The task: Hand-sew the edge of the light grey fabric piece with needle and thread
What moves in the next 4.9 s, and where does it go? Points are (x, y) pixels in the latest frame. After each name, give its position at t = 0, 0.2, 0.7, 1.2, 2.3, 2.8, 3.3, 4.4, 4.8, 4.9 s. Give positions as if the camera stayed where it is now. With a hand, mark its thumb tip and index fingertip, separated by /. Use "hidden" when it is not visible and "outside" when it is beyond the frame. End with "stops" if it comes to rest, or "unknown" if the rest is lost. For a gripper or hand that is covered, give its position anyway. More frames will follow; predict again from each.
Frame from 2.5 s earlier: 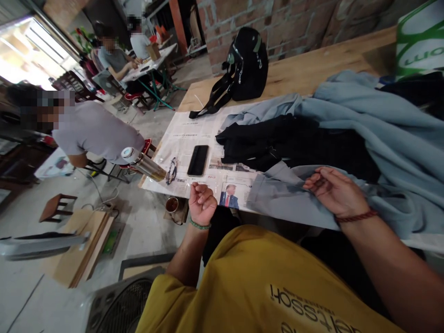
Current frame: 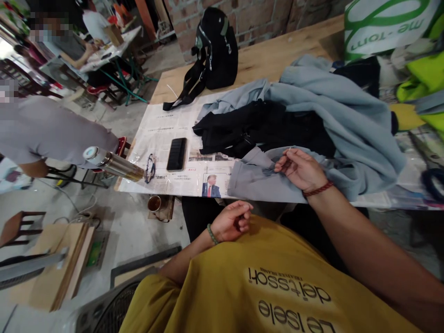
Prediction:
sewing needle with thread: (288, 151) (289, 151) (289, 151) (288, 150) (332, 102) (364, 53) outside (330, 38) (356, 22) (348, 37)
left hand: (250, 206)/(251, 209) (257, 223)/(254, 228) (225, 210)/(228, 213) (229, 182)/(231, 181) (226, 169)/(223, 169) (217, 156)/(215, 156) (218, 154)/(224, 151) (269, 210)/(265, 143) (296, 217)/(293, 142) (307, 208)/(302, 140)
right hand: (285, 152)/(286, 154) (285, 152)/(286, 155) (285, 152)/(286, 154) (285, 153)/(286, 154) (324, 102)/(327, 106) unknown

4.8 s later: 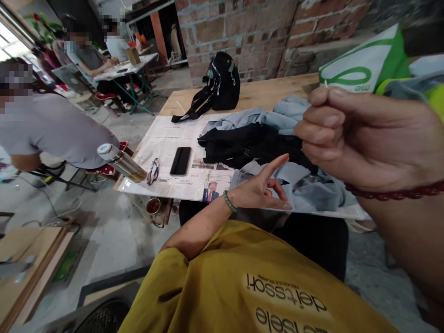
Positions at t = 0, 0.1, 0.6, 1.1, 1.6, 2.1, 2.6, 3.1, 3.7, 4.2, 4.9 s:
sewing needle with thread: (326, 85) (323, 91) (346, 90) (315, 122) (315, 158) (333, 165) (333, 169) (333, 168) (334, 168) (333, 169) (320, 173)
left hand: (292, 209)/(289, 153) (300, 202)/(295, 152) (290, 201)/(304, 187) (259, 184)/(290, 220) (248, 175)/(278, 179) (250, 185)/(261, 186) (250, 186)/(260, 188) (255, 191)/(265, 192) (263, 204)/(269, 201) (267, 208)/(270, 207) (250, 203)/(251, 206)
right hand: (323, 98)/(321, 101) (320, 105)/(318, 108) (340, 103)/(338, 104) (311, 125)/(312, 127) (313, 164)/(312, 164) (329, 170)/(332, 169) (330, 171)/(332, 171) (328, 171)/(331, 172) (330, 172)/(331, 171) (329, 172)/(331, 172) (318, 176)/(318, 175)

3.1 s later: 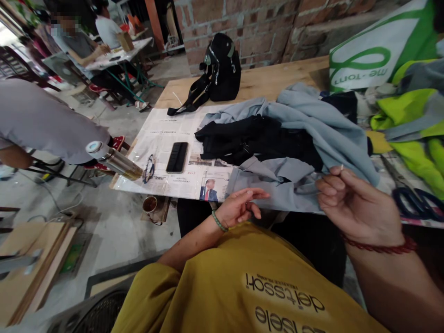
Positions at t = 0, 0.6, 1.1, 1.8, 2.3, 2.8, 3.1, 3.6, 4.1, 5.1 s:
sewing needle with thread: (341, 168) (342, 168) (342, 169) (326, 173) (320, 176) (331, 175) (343, 171) (357, 167) (364, 167) (381, 166)
left hand: (253, 192)/(264, 192) (262, 206)/(268, 201) (265, 210)/(269, 208) (248, 205)/(248, 207) (246, 204)/(250, 208) (252, 201)/(258, 205) (247, 197)/(252, 202) (244, 195)/(248, 201) (248, 198)/(250, 203) (248, 200)/(249, 203)
right hand: (336, 172)/(338, 173) (337, 173)/(339, 172) (337, 173)/(338, 173) (324, 177)/(323, 176) (318, 179)/(319, 179) (329, 176)/(327, 176) (337, 171)/(339, 173) (352, 167)/(355, 169) (359, 166)/(363, 168) (379, 168)/(379, 168)

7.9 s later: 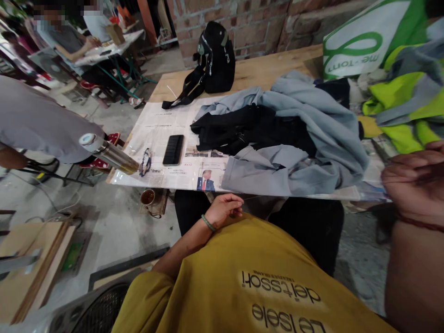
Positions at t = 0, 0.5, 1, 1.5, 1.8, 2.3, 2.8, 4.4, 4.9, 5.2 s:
sewing needle with thread: hidden (404, 142) (434, 141) (407, 156) (405, 163) outside outside (378, 168) (288, 148) (282, 152)
left hand: (243, 203)/(242, 202) (252, 209)/(251, 198) (319, 257)/(313, 216) (290, 221)/(314, 252) (292, 242)/(300, 248) (274, 231)/(283, 237) (258, 218)/(264, 222) (231, 199)/(232, 204) unknown
right hand: (434, 150)/(437, 150) (396, 145)/(402, 146) (422, 150)/(420, 151) (405, 154)/(409, 156) (401, 162)/(404, 165) outside outside (372, 166)/(379, 167) (287, 153)/(284, 150) (284, 155)/(281, 152)

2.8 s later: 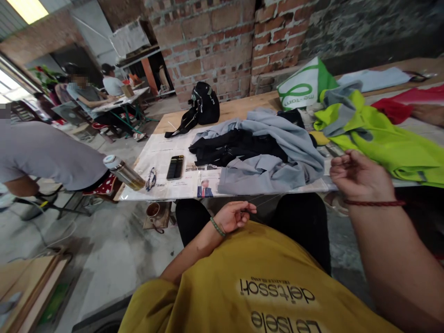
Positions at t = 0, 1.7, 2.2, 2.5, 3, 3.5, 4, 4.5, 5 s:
sewing needle with thread: (350, 154) (320, 159) (264, 156) (262, 160) (264, 157) (275, 150) (291, 145) (280, 114) (248, 126)
light grey fabric piece: (253, 175) (253, 175) (253, 175) (253, 175) (253, 175) (256, 173) (262, 176) (256, 154) (239, 161)
left hand: (248, 203)/(253, 208) (228, 202)/(229, 206) unknown
right hand: (349, 153)/(351, 154) (317, 158)/(320, 158) (265, 159)/(263, 157) (264, 161)/(262, 161) (264, 158)/(262, 159) (275, 150)/(272, 152) (293, 143)/(291, 146) (280, 112)/(279, 116) (247, 125)/(246, 129)

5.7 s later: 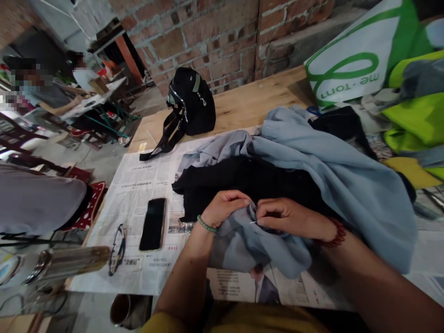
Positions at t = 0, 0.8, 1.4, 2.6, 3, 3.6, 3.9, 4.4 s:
sewing needle with thread: (254, 221) (301, 312) (295, 331) (286, 312) (293, 312) (283, 322) (298, 295) (331, 268)
light grey fabric piece: (255, 240) (272, 283) (272, 295) (270, 278) (270, 287) (274, 297) (274, 293) (276, 297)
left hand: (252, 202)/(250, 203) (276, 300)/(270, 290) (279, 331)/(283, 318) (280, 331)/(289, 315) (275, 325)/(281, 309) (277, 326)/(280, 310) outside/(279, 329) outside/(261, 316)
right hand: (258, 219)/(265, 225) (308, 321)/(317, 332) outside (293, 321)/(278, 294) (307, 323)/(287, 295) (289, 327)/(286, 326) (306, 294)/(300, 298) (337, 277)/(330, 264)

